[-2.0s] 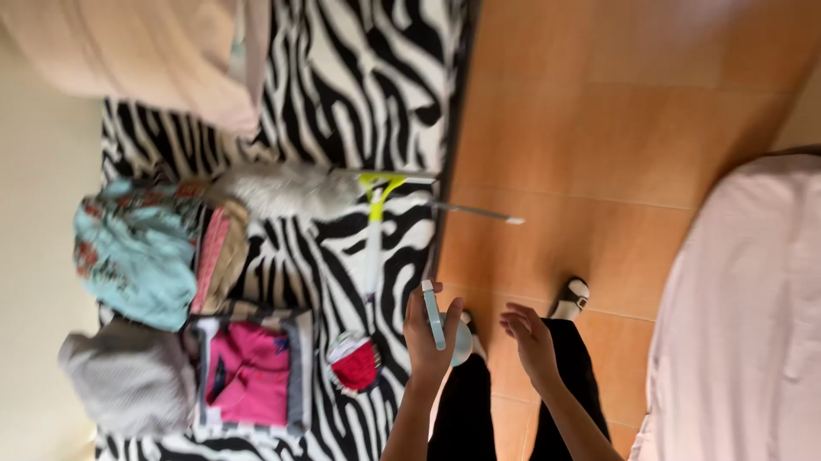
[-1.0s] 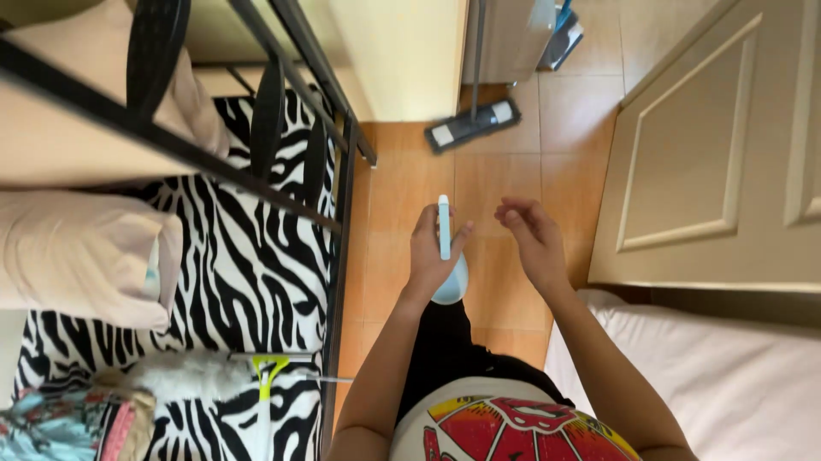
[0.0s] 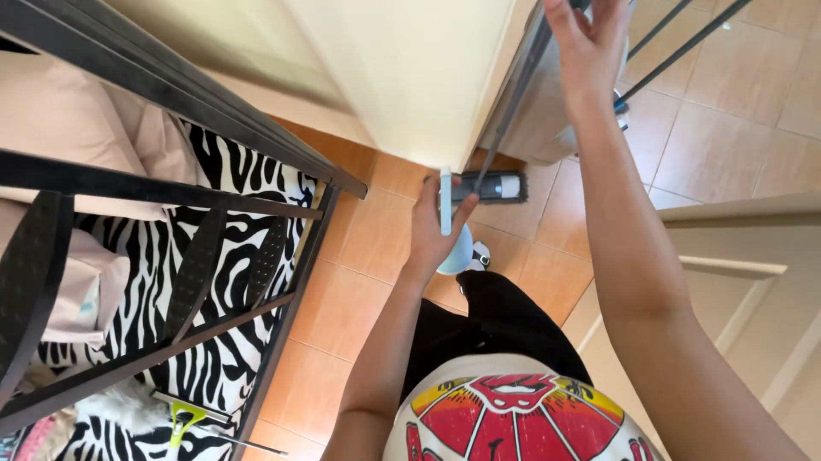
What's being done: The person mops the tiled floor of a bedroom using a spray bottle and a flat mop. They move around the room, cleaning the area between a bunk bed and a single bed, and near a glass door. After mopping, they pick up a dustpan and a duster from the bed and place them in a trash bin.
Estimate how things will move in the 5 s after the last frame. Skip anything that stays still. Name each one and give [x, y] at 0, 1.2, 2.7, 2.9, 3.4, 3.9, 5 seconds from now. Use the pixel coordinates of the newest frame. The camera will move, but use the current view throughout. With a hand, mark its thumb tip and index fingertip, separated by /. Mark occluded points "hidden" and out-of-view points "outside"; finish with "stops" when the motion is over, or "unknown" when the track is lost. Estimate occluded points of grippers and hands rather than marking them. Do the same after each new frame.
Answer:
light blue spray bottle: [452, 236] [362, 399] outside outside outside outside outside
gray flat mop: [511, 113] [392, 428] outside outside outside outside outside
left hand: [474, 197]/[454, 181] [388, 362]/[381, 350] [444, 451]/[437, 442] [451, 460]/[446, 450] outside/[448, 457] outside/[450, 455] outside
right hand: [556, 10]/outside [379, 421]/[384, 439] outside outside outside outside outside

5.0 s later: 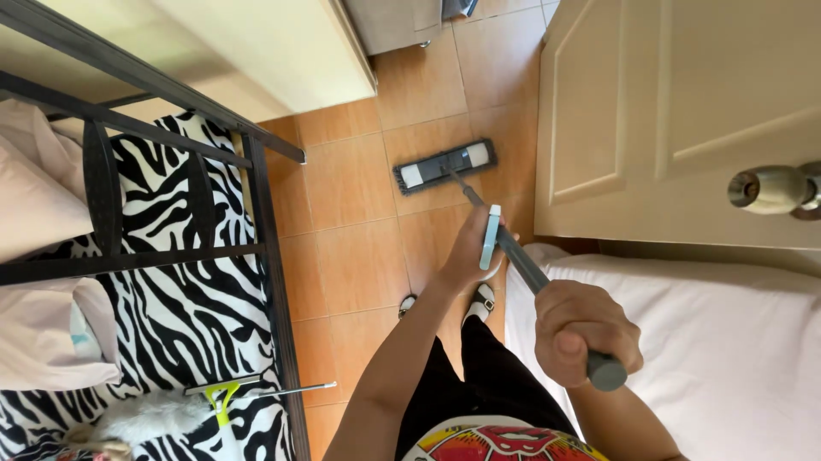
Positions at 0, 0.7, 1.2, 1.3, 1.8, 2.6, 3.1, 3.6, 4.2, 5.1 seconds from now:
light blue spray bottle: [489, 251] [437, 225] [469, 229] [468, 220] [492, 229] [481, 254] [458, 259] [441, 266] [441, 275] [417, 288]
gray flat mop: [494, 228] [449, 137] [465, 155] [467, 133] [492, 154] [522, 127] [514, 173] [486, 178] [454, 168] [423, 233]
left hand: [513, 237]/[502, 224] [450, 201]/[434, 178] [491, 212]/[479, 192] [486, 201]/[473, 178] [513, 216]/[507, 186] [503, 229]/[481, 206] [475, 231]/[453, 212] [461, 238]/[435, 217] [456, 246]/[434, 225] [429, 257]/[406, 242]
right hand: [569, 334]/[568, 331] [449, 193]/[456, 211] [481, 214]/[488, 235] [488, 188]/[485, 205] [513, 217]/[515, 241] [534, 167]/[534, 189] [533, 213]/[542, 242] [494, 211]/[507, 242] [462, 232]/[470, 249] [460, 279]/[483, 304]

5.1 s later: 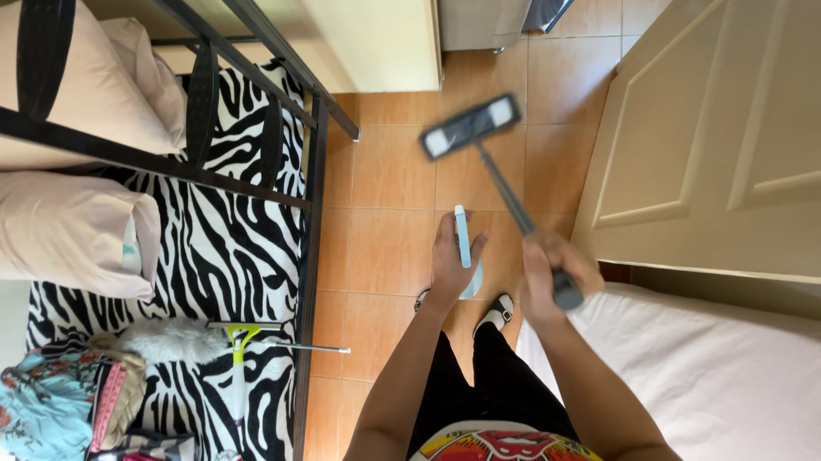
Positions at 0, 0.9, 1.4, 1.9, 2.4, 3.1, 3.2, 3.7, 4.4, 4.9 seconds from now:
light blue spray bottle: [467, 261] [448, 268] [441, 218] [392, 246] [393, 242] [363, 251] [362, 258] [388, 259] [488, 320] [525, 396]
gray flat mop: [507, 195] [431, 223] [424, 190] [374, 204] [369, 187] [347, 188] [345, 193] [377, 195] [487, 263] [544, 394]
left hand: [486, 233]/[466, 215] [471, 248]/[448, 230] [461, 201]/[444, 175] [414, 229]/[402, 210] [411, 227]/[403, 214] [379, 238]/[377, 228] [381, 253]/[378, 233] [403, 235]/[400, 233] [511, 311]/[506, 295] [541, 369]/[529, 345]
right hand: [535, 245]/[550, 275] [472, 299]/[478, 317] [489, 228]/[487, 255] [363, 272]/[380, 281] [385, 265]/[390, 270] [340, 266]/[348, 282] [343, 271]/[351, 291] [364, 278]/[370, 299] [505, 364]/[499, 376] outside

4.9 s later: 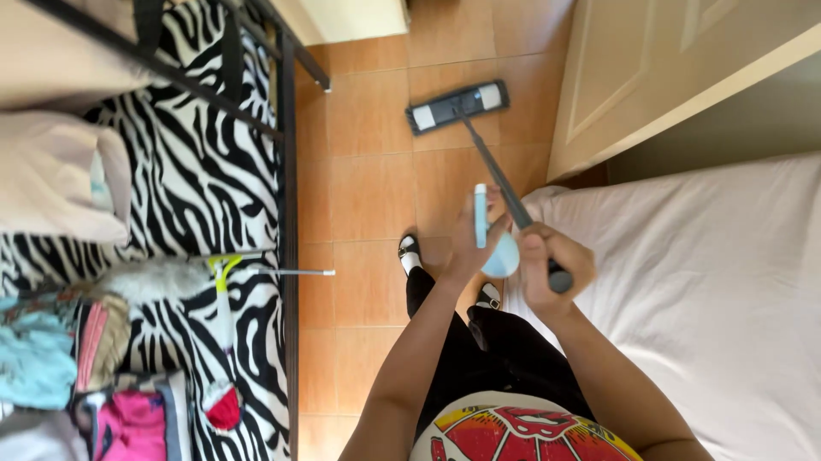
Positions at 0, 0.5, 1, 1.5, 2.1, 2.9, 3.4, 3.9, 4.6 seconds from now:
light blue spray bottle: [495, 243] [422, 318] [378, 358] [389, 375] [425, 390] outside outside outside outside
gray flat mop: [498, 175] [454, 349] outside outside outside [475, 433] outside [467, 334] [461, 324]
left hand: [509, 214]/[495, 192] [429, 271]/[416, 264] [381, 309]/[376, 309] [407, 334]/[399, 330] [444, 353]/[431, 336] [469, 449]/[449, 432] outside/[443, 455] [459, 456]/[441, 438] [449, 445]/[432, 427]
right hand: [527, 237]/[534, 263] [526, 380]/[535, 413] outside outside outside outside outside [483, 387]/[489, 399] [478, 370]/[486, 389]

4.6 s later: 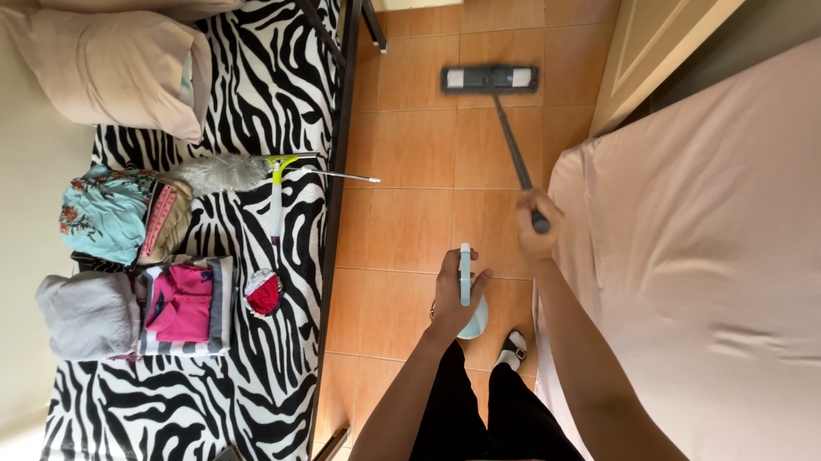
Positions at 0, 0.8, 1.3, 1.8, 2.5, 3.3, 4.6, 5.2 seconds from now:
light blue spray bottle: [470, 303] [461, 299] [422, 307] [394, 285] [422, 261] [424, 282] [449, 391] [456, 421]
gray flat mop: [512, 146] [456, 187] [414, 219] [368, 140] [430, 194] [490, 205] [533, 331] [540, 396]
left hand: [488, 271]/[473, 254] [480, 269]/[463, 251] [433, 272]/[418, 259] [401, 252]/[384, 239] [444, 231]/[431, 217] [447, 249]/[436, 234] [472, 339]/[458, 343] [471, 370]/[460, 375]
right hand: [523, 198]/[530, 215] [483, 261]/[498, 275] [452, 316]/[473, 331] [387, 206]/[394, 215] [438, 279]/[447, 298] [511, 282]/[510, 309] [568, 393]/[574, 417] [574, 458]/outside

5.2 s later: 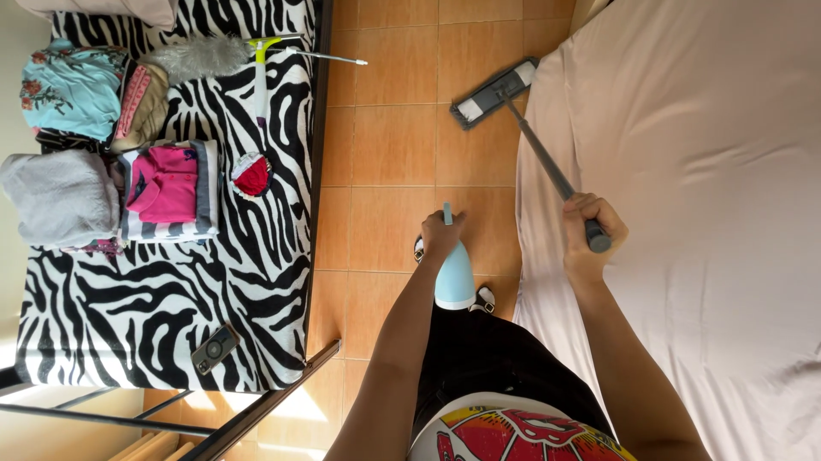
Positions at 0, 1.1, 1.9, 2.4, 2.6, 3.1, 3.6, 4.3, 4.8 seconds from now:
light blue spray bottle: [453, 266] [421, 271] [411, 277] [401, 290] [386, 308] [355, 337] [376, 349] [377, 371] [409, 397]
gray flat mop: [540, 152] [493, 181] [447, 188] [416, 230] [394, 244] [384, 225] [409, 258] [435, 330] [496, 386]
left hand: [466, 214]/[456, 226] [419, 216]/[414, 227] [411, 232]/[397, 232] [412, 250]/[396, 244] [396, 267]/[381, 259] [377, 302]/[364, 289] [406, 320]/[400, 301] [394, 316]/[390, 319] [409, 344]/[403, 354]
right hand: [571, 206]/[581, 225] [498, 248]/[513, 267] [458, 271]/[474, 287] [443, 295]/[458, 316] [436, 313]/[453, 331] [412, 291]/[419, 304] [422, 329]/[428, 351] [475, 399]/[475, 429] [544, 448]/outside

